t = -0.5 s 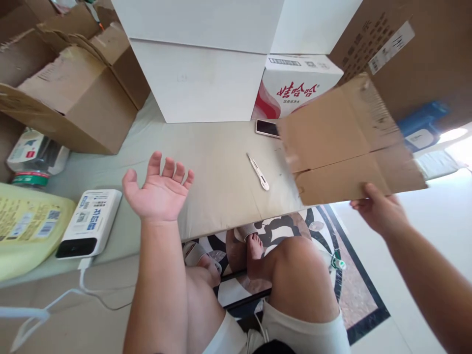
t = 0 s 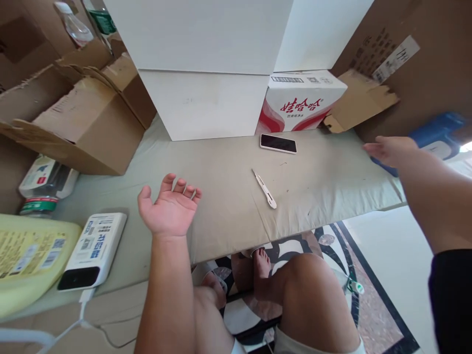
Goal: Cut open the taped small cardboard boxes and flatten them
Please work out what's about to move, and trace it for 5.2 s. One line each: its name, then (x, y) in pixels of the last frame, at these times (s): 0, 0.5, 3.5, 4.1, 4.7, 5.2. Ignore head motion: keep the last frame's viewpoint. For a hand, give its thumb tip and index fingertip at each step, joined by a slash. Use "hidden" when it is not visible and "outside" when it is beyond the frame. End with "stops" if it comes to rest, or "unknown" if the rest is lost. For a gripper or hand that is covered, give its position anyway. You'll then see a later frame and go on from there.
small taped cardboard box: (83, 128) (83, 128) (238, 187) (223, 204) (226, 199) (231, 190)
white utility knife: (265, 190) (265, 190) hidden (265, 190) (287, 206) (301, 255)
left hand: (141, 186)/(168, 178) (113, 197)/(136, 196) (207, 195)/(204, 205) (182, 190)/(178, 174) (186, 186)/(180, 174) (192, 184)/(184, 174)
right hand: (373, 124)/(369, 128) (239, 163)/(234, 162) (265, 218)/(258, 198) (261, 204)/(259, 193) (281, 229)/(281, 221) (282, 265)/(275, 255)

